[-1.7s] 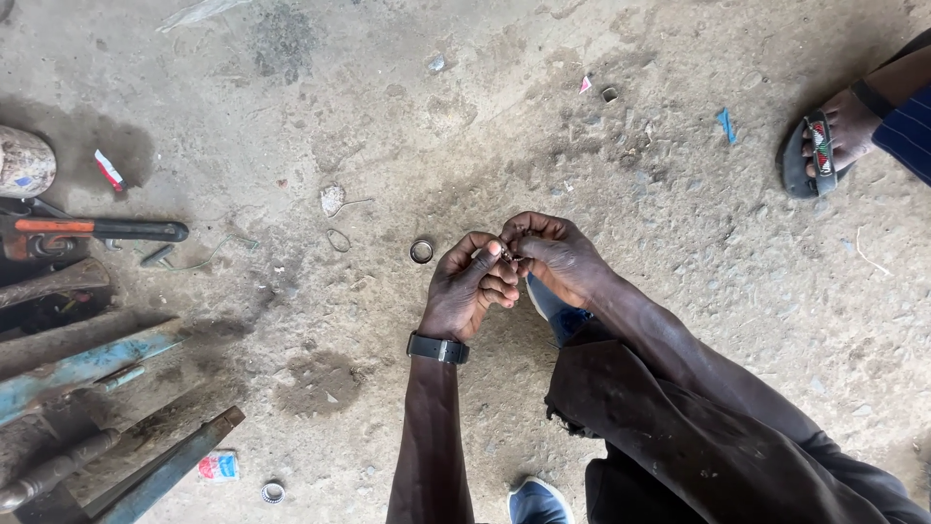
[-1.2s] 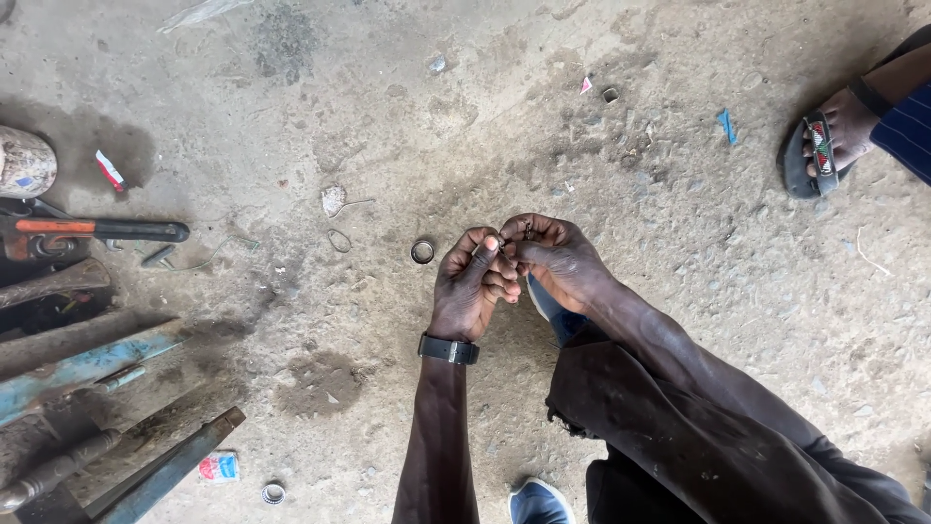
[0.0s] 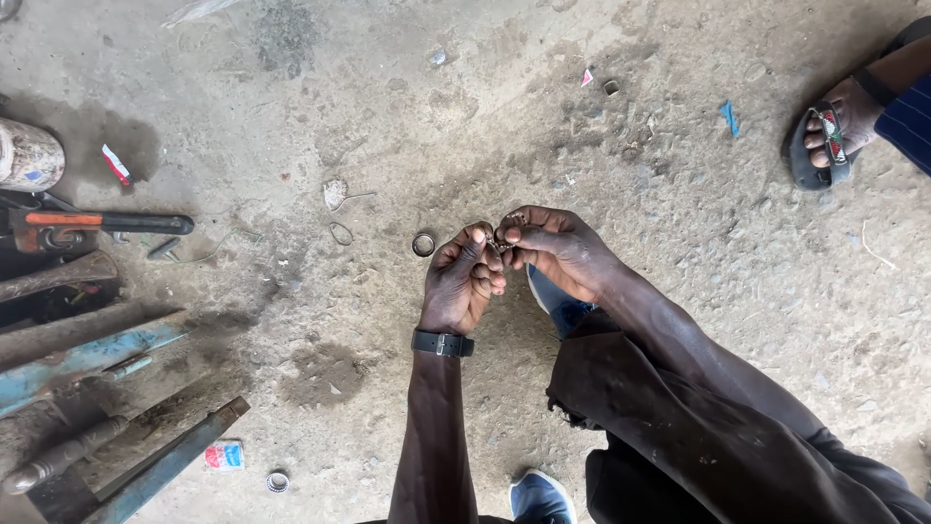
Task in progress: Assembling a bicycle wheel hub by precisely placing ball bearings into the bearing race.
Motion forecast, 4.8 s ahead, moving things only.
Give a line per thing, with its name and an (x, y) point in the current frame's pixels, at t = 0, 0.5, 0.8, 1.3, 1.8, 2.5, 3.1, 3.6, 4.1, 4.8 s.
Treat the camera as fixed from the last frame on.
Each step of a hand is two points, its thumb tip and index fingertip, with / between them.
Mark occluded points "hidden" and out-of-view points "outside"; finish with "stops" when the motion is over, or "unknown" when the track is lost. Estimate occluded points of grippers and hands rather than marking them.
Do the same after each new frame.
thin metal bearing cage: (502, 237) (508, 237) (503, 233) (507, 233) (513, 248) (505, 252) (505, 248) (498, 241) (483, 246) (434, 335)
left hand: (478, 235)/(487, 239) (485, 235)/(495, 241) (477, 230)/(488, 235) (480, 234)/(493, 239) (491, 239)/(498, 245) (481, 244)/(489, 247) (471, 240)/(482, 244) (464, 237)/(478, 241) (453, 244)/(466, 246) (394, 318)/(410, 305)
right hand: (513, 236)/(503, 230) (506, 235)/(503, 236) (512, 227)/(503, 227) (507, 236)/(502, 232) (521, 220)/(510, 237) (514, 241)/(510, 234) (502, 243)/(494, 240) (501, 236)/(493, 228) (489, 243)/(479, 234) (461, 261)/(461, 250)

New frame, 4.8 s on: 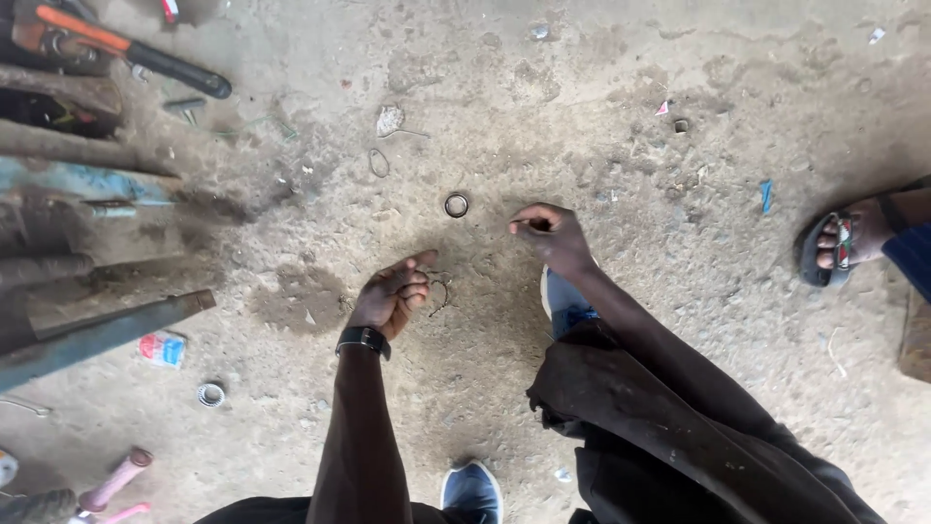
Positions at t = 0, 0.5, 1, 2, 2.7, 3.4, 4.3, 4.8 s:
bunch of small steel ball bearings: hidden (395, 263) (389, 276) (473, 273) (549, 256) (480, 224) (445, 210) (438, 221)
left hand: (415, 262)/(432, 256) (373, 218)/(432, 204) (344, 228)/(425, 211) (461, 218)/(507, 213) (549, 205)/(583, 206) (470, 178)/(502, 173) (430, 163)/(458, 151) (417, 176)/(448, 166)
right hand: (507, 228)/(510, 217) (478, 232)/(473, 220) (483, 226)/(480, 222) (560, 250)/(559, 235) (629, 247)/(622, 226) (670, 261)/(675, 257) (592, 165)/(593, 159) (556, 153)/(558, 150)

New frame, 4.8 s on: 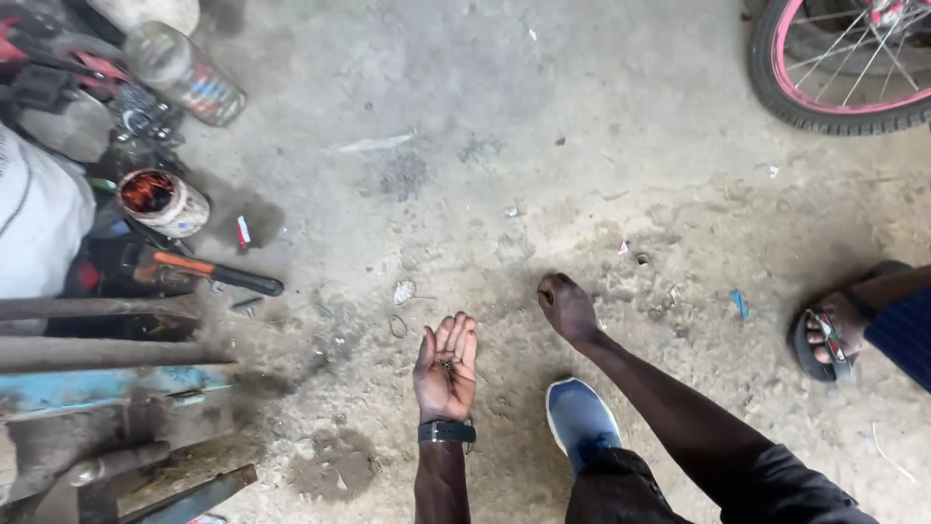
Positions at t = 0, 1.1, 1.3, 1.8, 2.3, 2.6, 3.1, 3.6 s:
bunch of small steel ball bearings: (448, 368) (454, 357) (448, 355) (405, 360) (452, 366) (464, 355) (488, 333) (497, 325)
left hand: (427, 334)/(451, 322) (445, 327)/(467, 305) (455, 332)/(471, 296) (391, 329)/(421, 298) (454, 333)/(468, 304) (470, 334)/(483, 298) (478, 302)/(508, 285) (492, 292)/(520, 281)
right hand: (540, 296)/(541, 294) (631, 354)/(627, 357) (629, 351)/(625, 354) (519, 347)/(512, 340) (469, 368)/(470, 343) (495, 344)/(495, 324) (645, 239)/(646, 236) (651, 237)/(652, 242)

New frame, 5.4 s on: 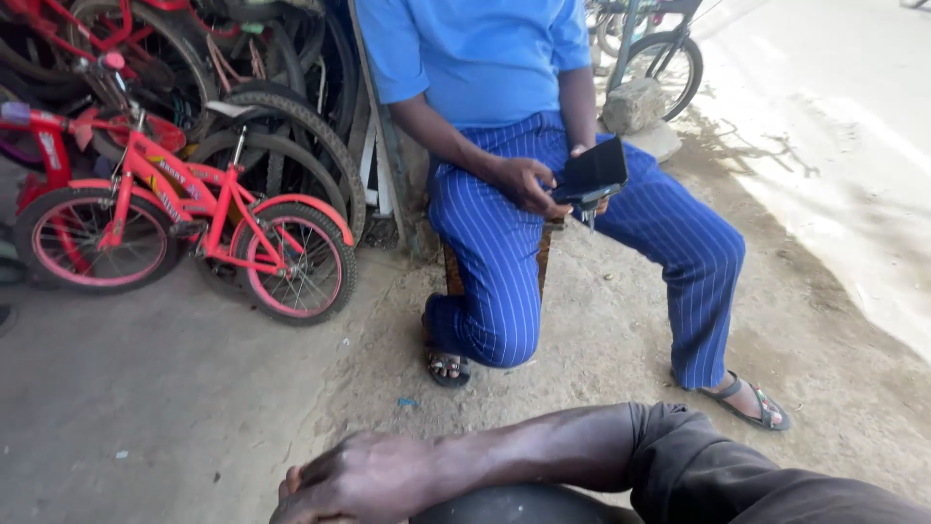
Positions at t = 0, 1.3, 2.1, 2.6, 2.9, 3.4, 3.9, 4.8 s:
bunch of small steel ball bearings: hidden (289, 461) (294, 462) (276, 456) (287, 472) (302, 491) (301, 500) (303, 503)
right hand: (310, 509)/(290, 505) (381, 348)/(383, 349) (288, 426)/(300, 431) (313, 408)/(312, 412) (325, 434)/(320, 433) (370, 377)/(368, 375) (366, 372)/(358, 372) (345, 382)/(348, 388)

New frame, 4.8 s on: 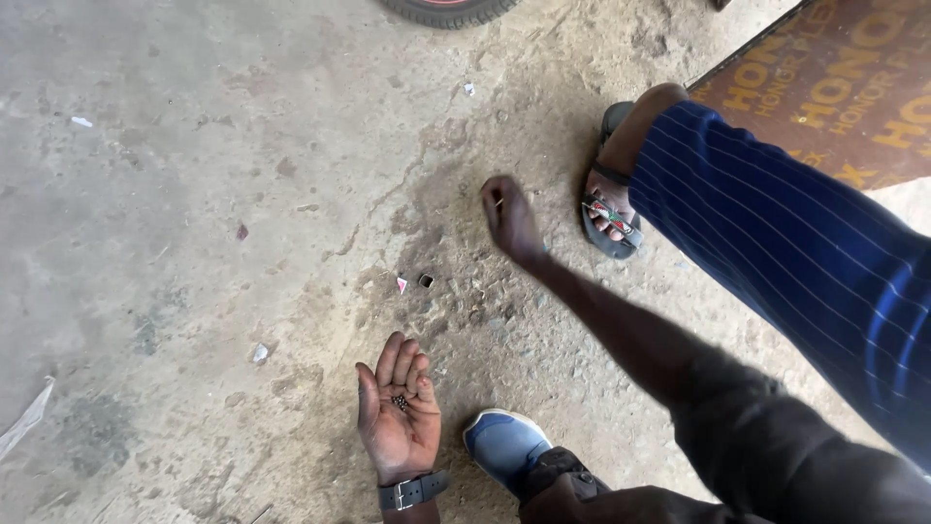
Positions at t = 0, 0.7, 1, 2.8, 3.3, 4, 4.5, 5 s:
bunch of small steel ball bearings: (399, 402) (376, 403) hidden outside outside outside outside hidden
left hand: (358, 370)/(397, 337) (332, 374)/(361, 336) outside outside outside outside outside outside
right hand: (485, 195)/(483, 201) (482, 298)/(482, 300) (453, 378)/(447, 378) unknown

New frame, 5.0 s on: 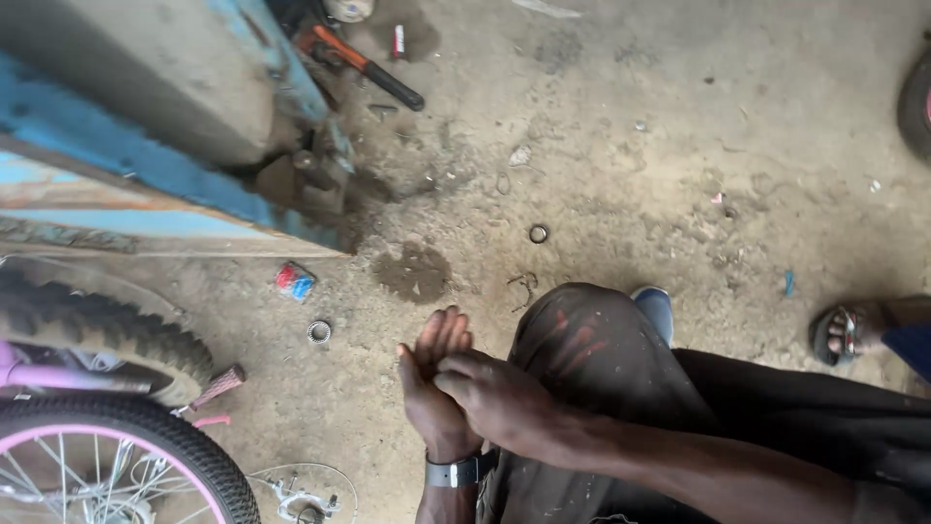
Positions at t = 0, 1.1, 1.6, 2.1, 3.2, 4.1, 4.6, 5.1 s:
metal bearing race ring: (538, 233) (538, 233) (538, 233) (538, 233) (565, 235) (567, 257) (592, 266) (589, 265)
left hand: (405, 345)/(444, 306) (474, 252)/(462, 233) (544, 252)/(540, 210) (535, 249)/(535, 215) (577, 258)/(561, 214) (583, 279)/(554, 238) (608, 285)/(586, 244) (607, 286)/(582, 246)
right hand: (450, 393)/(437, 389) (554, 212)/(565, 222) (718, 243)/(705, 255) (713, 236)/(701, 248) (649, 230)/(634, 226) (580, 244)/(580, 232) (597, 254)/(593, 238) (626, 243)/(603, 235)

